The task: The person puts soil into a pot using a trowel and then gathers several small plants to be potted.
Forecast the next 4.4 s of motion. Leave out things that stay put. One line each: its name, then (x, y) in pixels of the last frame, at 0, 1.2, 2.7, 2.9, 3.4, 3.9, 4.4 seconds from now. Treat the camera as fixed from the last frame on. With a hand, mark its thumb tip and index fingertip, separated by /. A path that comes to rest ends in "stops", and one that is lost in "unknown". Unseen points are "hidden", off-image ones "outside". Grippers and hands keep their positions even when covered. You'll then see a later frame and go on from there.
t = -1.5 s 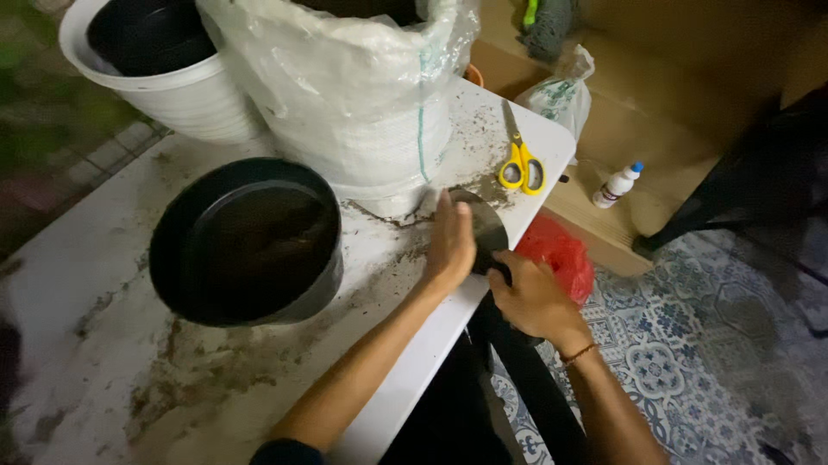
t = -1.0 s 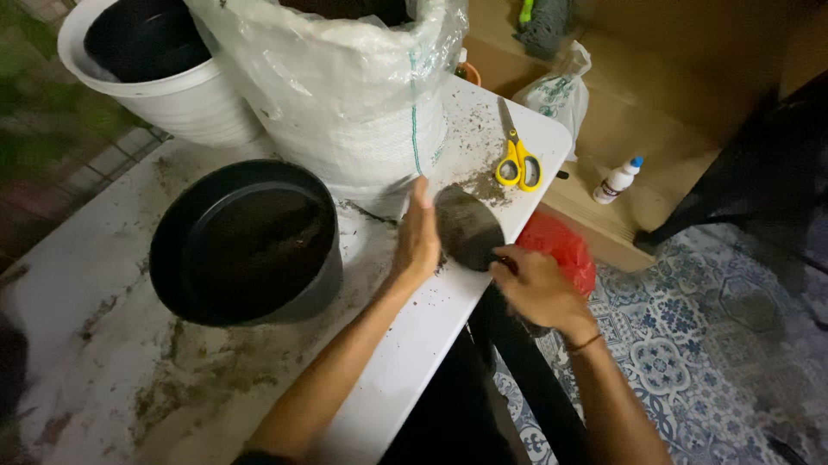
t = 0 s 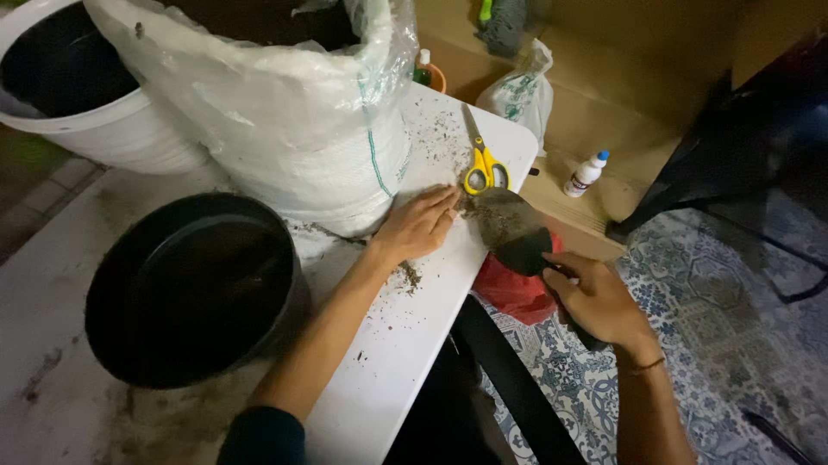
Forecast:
garden trowel with black handle: (527, 251) (513, 249) (464, 265) (449, 270) (481, 257) (349, 229) (220, 241)
left hand: (453, 212)/(462, 194) (446, 230)/(452, 229) (439, 278)/(385, 242) (459, 266)/(406, 234) (435, 206)/(428, 179) (230, 262)/(278, 193) (135, 315)/(152, 303)
right hand: (552, 276)/(538, 266) (536, 271)/(521, 261) (480, 287)/(474, 273) (462, 293)/(457, 279) (509, 261)/(490, 250) (398, 224)/(367, 219) (310, 256)/(248, 242)

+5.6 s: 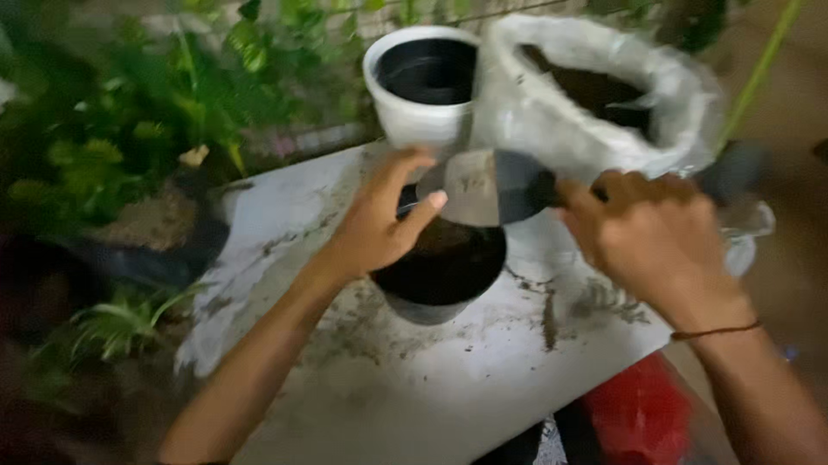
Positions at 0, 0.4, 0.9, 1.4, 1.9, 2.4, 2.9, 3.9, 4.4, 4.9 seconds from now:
garden trowel with black handle: (520, 187) (750, 28) (612, 68) (604, 93) (591, 93) (595, 105) (617, 107) (604, 114) (625, 117) (637, 111)
left hand: (438, 194)/(438, 160) (493, 67)/(495, 60) (471, 126)/(474, 121) (493, 127)/(491, 103) (501, 126)/(492, 113) (500, 128)/(487, 134) (503, 126)/(505, 99) (511, 136)/(506, 113) (510, 135)/(500, 109) (526, 59)/(513, 72)
right hand: (559, 224)/(564, 179) (793, 54)/outside (653, 70)/(650, 87) (646, 77)/(653, 91) (616, 100)/(636, 97) (611, 108)/(625, 110) (632, 123)/(655, 120) (603, 120)/(605, 125) (630, 117)/(637, 123) (649, 115)/(649, 110)

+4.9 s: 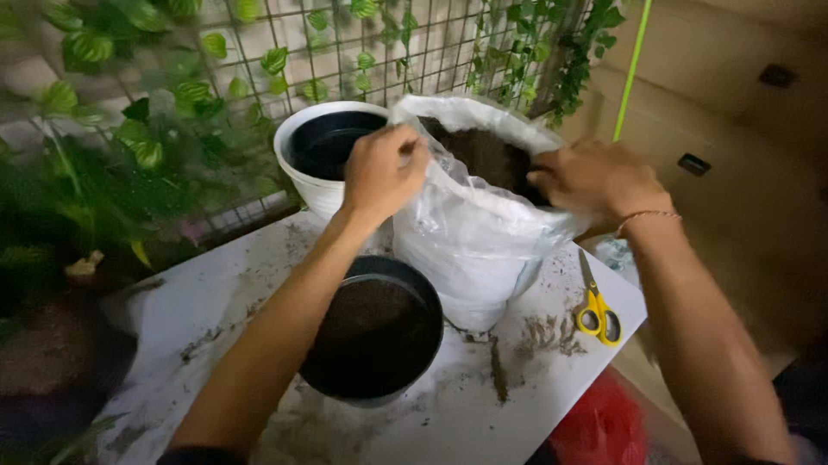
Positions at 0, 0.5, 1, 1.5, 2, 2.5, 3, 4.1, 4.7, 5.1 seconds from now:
garden trowel with black handle: (530, 178) (522, 180) (524, 182) (522, 181) (521, 183) (522, 181) (539, 161) (469, 228) (424, 272) (423, 257)
left hand: (426, 145)/(417, 156) (512, 157)/(497, 163) (509, 163)/(504, 160) (505, 148)/(497, 145) (485, 160)/(482, 149) (511, 167)/(498, 156) (525, 150)/(513, 130) (463, 237)/(432, 200) (388, 308)/(392, 269) (351, 320)/(373, 298)
right hand: (541, 183)/(540, 175) (538, 190)/(531, 191) (538, 193)/(526, 192) (534, 190)/(526, 194) (533, 193)/(529, 198) (531, 194)/(523, 192) (555, 166)/(555, 171) (489, 231)/(473, 208) (444, 285)/(457, 277) (459, 270)/(441, 241)

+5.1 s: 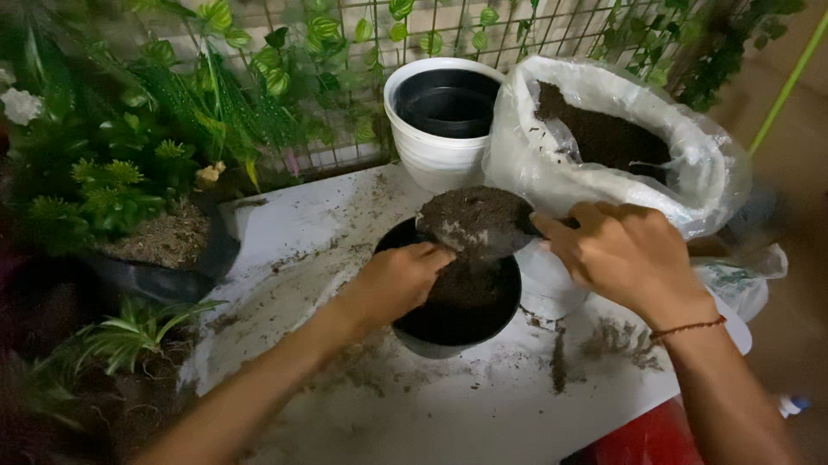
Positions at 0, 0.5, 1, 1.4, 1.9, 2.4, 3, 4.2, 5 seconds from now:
garden trowel with black handle: (515, 225) (494, 236) (483, 275) (463, 264) (481, 239) (495, 274) (472, 244) (453, 265) (463, 279)
left hand: (429, 271)/(455, 256) (442, 295)/(421, 300) (424, 246)/(428, 231) (417, 235)/(402, 259) (405, 239)/(412, 225) (405, 242)/(404, 214) (399, 237)/(395, 252) (407, 239)/(401, 206) (411, 236)/(406, 208)
right hand: (552, 246)/(538, 213) (567, 232)/(517, 232) (505, 275)/(497, 262) (478, 271)/(499, 273) (506, 249)/(508, 248) (552, 268)/(541, 270) (500, 247)/(529, 254) (468, 277)/(492, 276) (479, 291)/(488, 282)

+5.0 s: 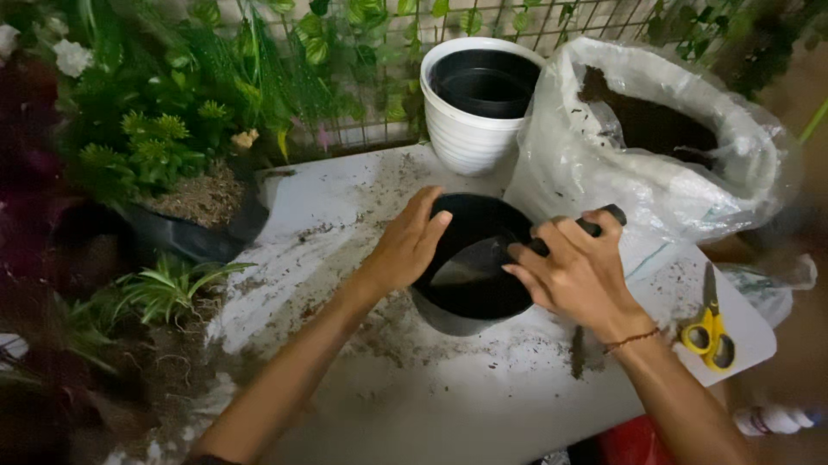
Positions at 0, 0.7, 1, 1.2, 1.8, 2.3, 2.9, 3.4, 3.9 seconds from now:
garden trowel with black handle: (495, 256) (533, 190) (502, 224) (503, 239) (515, 225) (497, 244) (509, 231) (500, 256) (516, 255)
left hand: (448, 209)/(441, 184) (439, 211)/(440, 188) (444, 210)/(438, 190) (440, 209)/(434, 188) (448, 222)/(431, 241) (459, 233)/(463, 208) (462, 240)/(456, 239) (455, 221)/(457, 220) (443, 191)/(431, 219)
right hand: (512, 267)/(521, 260) (557, 200)/(568, 206) (527, 226)/(533, 244) (531, 253)/(535, 249) (540, 231)/(553, 229) (517, 248)/(523, 241) (534, 237)/(541, 244) (524, 261)/(530, 260) (530, 260)/(548, 262)

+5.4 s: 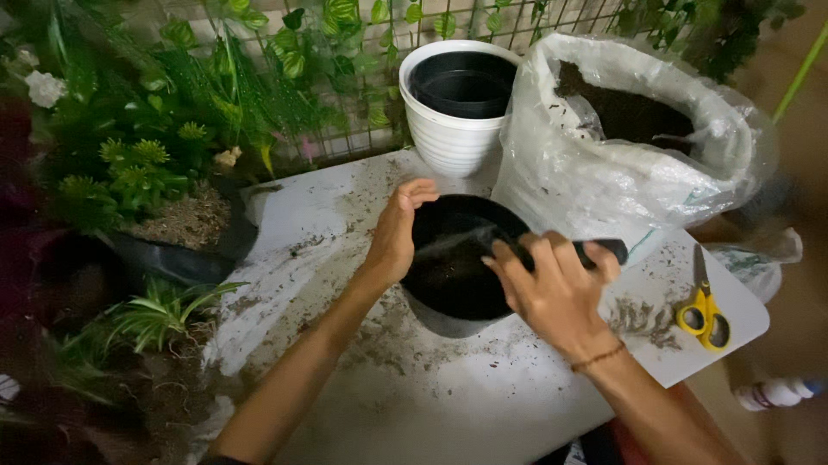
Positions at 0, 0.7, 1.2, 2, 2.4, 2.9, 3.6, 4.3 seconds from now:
garden trowel with black handle: (481, 238) (491, 211) (517, 248) (524, 247) (494, 249) (491, 255) stops
left hand: (399, 195)/(430, 182) (430, 199)/(432, 175) (434, 211)/(433, 188) (442, 215)/(431, 178) (453, 224)/(443, 235) (450, 230)/(456, 199) (466, 231)/(466, 213) (469, 241)/(460, 219)
right hand: (501, 255)/(501, 249) (510, 218)/(522, 227) (552, 253)/(565, 253) (557, 248)/(564, 241) (508, 247)/(526, 243) (509, 254)/(527, 254) (518, 267)/(526, 258) (515, 267)/(525, 256)

